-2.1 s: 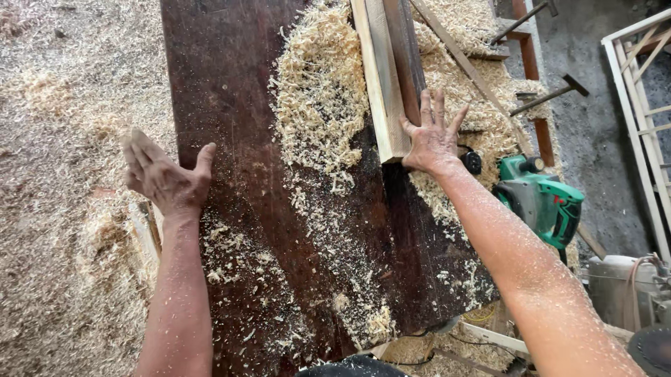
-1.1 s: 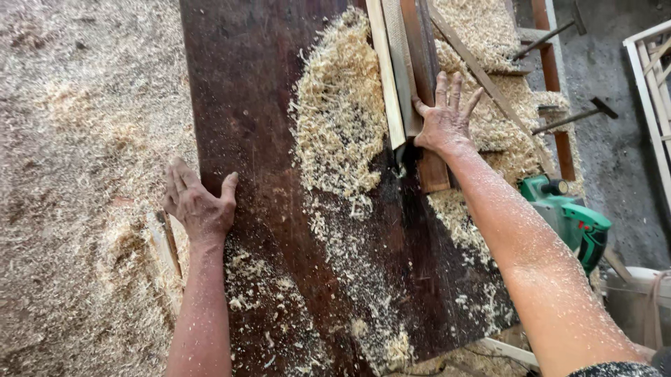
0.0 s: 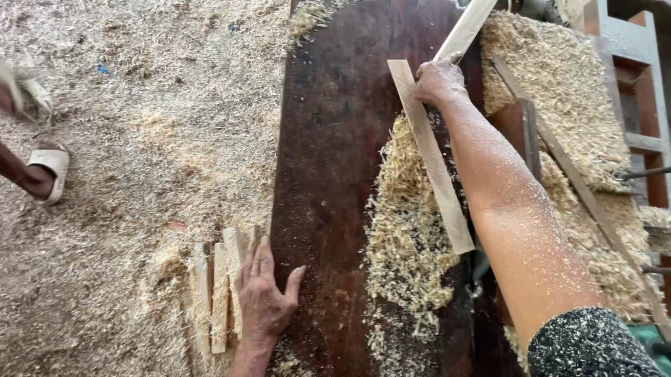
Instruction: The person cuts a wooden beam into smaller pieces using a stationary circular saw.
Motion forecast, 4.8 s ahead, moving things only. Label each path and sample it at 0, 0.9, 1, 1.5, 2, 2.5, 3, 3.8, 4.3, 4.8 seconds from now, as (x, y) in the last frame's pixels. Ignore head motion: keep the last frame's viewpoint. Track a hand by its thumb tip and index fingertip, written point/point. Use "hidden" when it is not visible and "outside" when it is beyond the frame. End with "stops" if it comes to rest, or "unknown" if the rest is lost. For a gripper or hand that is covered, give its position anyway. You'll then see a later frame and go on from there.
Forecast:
pale wooden beam: (462, 34) (352, 240) (340, 290) outside outside outside outside outside outside (461, 373)
thin wooden strip: (431, 157) (292, 290) (235, 290) (99, 318) stops
left hand: (297, 269)/(258, 238) (272, 308)/(268, 298) (232, 302)/(212, 287) outside outside outside outside outside outside/(445, 365) outside/(450, 342)
right hand: (419, 91)/(418, 72) (358, 335)/(364, 308) outside/(383, 351) outside outside outside outside outside outside outside

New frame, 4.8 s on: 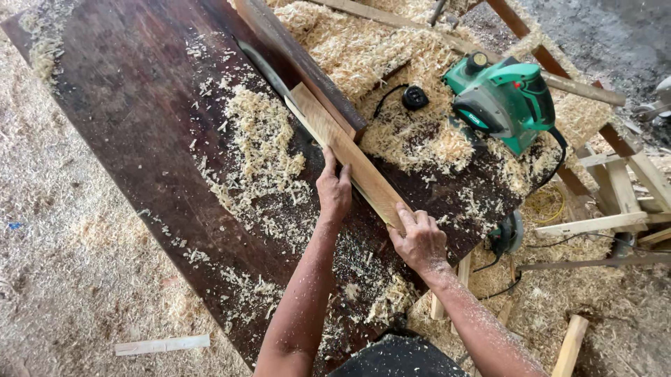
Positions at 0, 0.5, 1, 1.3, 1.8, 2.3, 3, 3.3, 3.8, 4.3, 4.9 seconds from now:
pale wooden beam: (348, 157) (334, 139) (323, 114) (321, 104) (320, 89) (314, 85) (316, 76) (317, 74) (313, 70) (309, 63) (274, 25)
left hand: (348, 165)/(325, 145) (361, 174)/(330, 151) (366, 204)/(345, 164) (385, 195)/(350, 161) (378, 171)/(341, 138) (373, 163)/(335, 131) (203, 184)/(136, 192) (176, 189)/(121, 209) (180, 192)/(149, 206) (181, 193)/(151, 208) (183, 192)/(156, 204)
right hand: (391, 228)/(401, 203) (383, 208)/(388, 183) (368, 181)/(375, 155) (360, 168)/(368, 142) (393, 167)/(371, 137) (374, 137)/(355, 120) (367, 117)/(340, 98) (365, 111)/(337, 93) (339, 130)/(330, 82) (340, 114)/(323, 76) (331, 87)/(304, 57)

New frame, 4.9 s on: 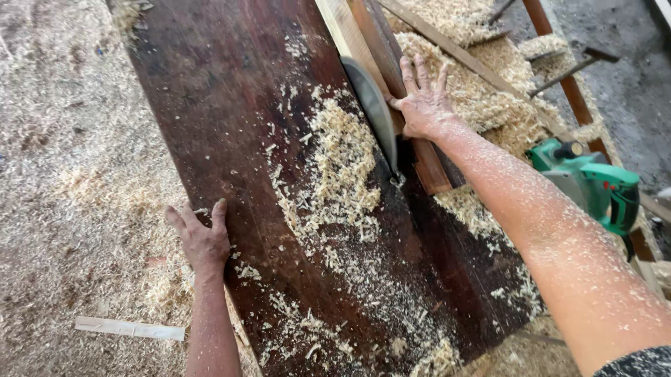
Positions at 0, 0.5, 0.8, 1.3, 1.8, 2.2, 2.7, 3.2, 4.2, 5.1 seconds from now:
pale wooden beam: (356, 44) (337, 1) outside outside (310, 194) (323, 284) outside outside stops
left hand: (219, 202)/(180, 203) (222, 199)/(182, 198) (231, 197)/(193, 197) (231, 185)/(194, 185) (256, 226)/(218, 222) (231, 313)/(218, 303) (192, 354)/(150, 363) outside outside (290, 347)/(283, 351)
right hand: (404, 134)/(387, 95) (379, 61)/(357, 28) outside (270, 53)/(292, 30) (362, 255)/(325, 261) outside outside outside outside outside/(367, 370)

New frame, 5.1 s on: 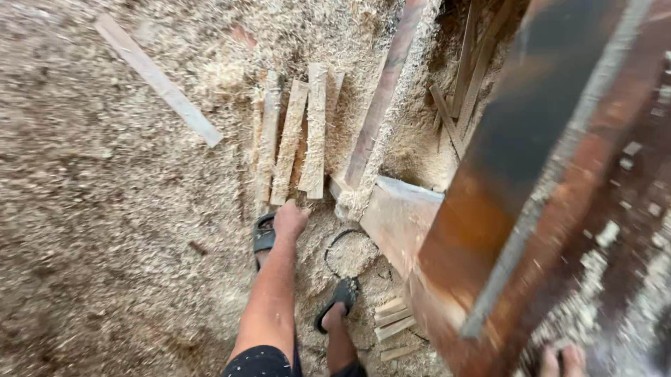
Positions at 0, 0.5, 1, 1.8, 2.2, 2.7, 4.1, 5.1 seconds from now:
pale wooden beam: (316, 131) (302, 142) (291, 175) outside (494, 337) (510, 345) (523, 373) outside
left hand: (310, 211)/(296, 208) (312, 213)/(290, 202) (297, 291)/(275, 240) outside outside (579, 371)/(588, 358) (542, 359)/(548, 346) (545, 366)/(549, 350)

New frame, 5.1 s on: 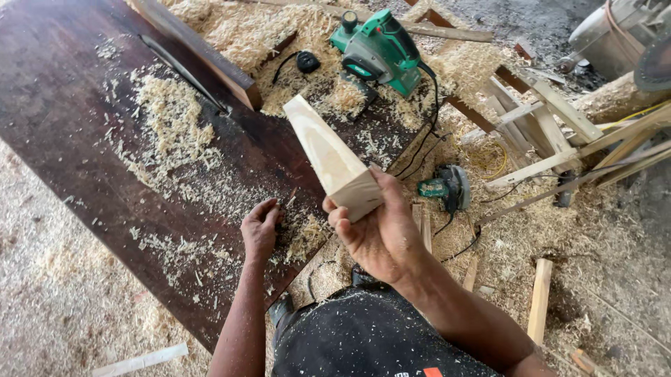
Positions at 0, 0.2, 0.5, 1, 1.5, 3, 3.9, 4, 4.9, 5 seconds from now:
pale wooden beam: (330, 155) (325, 158) (322, 159) (321, 170) (318, 193) (324, 189) (306, 145) (304, 145) (293, 136) (292, 133)
left hand: (275, 209)/(276, 199) (275, 209)/(275, 199) (274, 207)/(275, 198) (276, 201)/(274, 192) (292, 172)/(289, 179) (307, 181)/(287, 168) (302, 141)/(270, 130) (300, 141)/(268, 131) (290, 134)/(260, 124) (289, 132)/(259, 123)
right hand: (376, 167)/(331, 178) (363, 173)/(325, 181) (357, 171)/(322, 181) (371, 214)/(338, 217) (401, 224)/(373, 233) (370, 244)/(375, 213) (354, 207)/(355, 180) (353, 205)/(353, 179) (347, 197)/(345, 170) (346, 195)/(344, 168)

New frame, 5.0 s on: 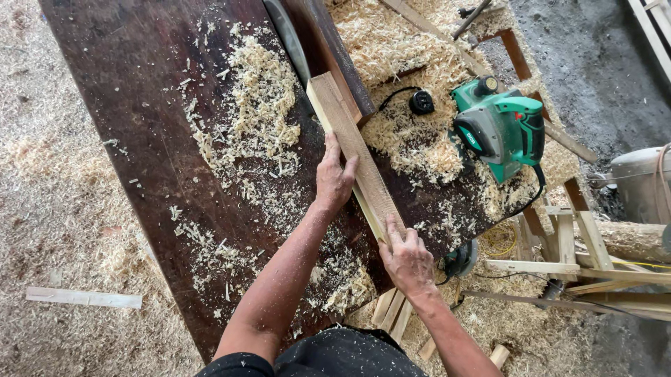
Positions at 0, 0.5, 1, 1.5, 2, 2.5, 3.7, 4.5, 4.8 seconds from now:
pale wooden beam: (355, 158) (354, 146) (350, 135) (346, 120) (345, 101) (330, 85) (319, 65) (313, 53) (311, 46)
left hand: (355, 157)/(327, 131) (359, 159)/(331, 134) (370, 172)/(341, 144) (368, 158)/(338, 129) (364, 136)/(334, 108) (380, 208)/(352, 153) (355, 150)/(332, 114) (157, 134)/(118, 147) (157, 133)/(153, 160)
right hand: (380, 244)/(390, 217) (378, 228)/(387, 203) (378, 219)/(388, 192) (376, 204)/(387, 179) (373, 181)/(383, 157) (366, 163)/(373, 136) (371, 143)/(356, 110) (356, 117)/(346, 84) (349, 108)/(342, 73)

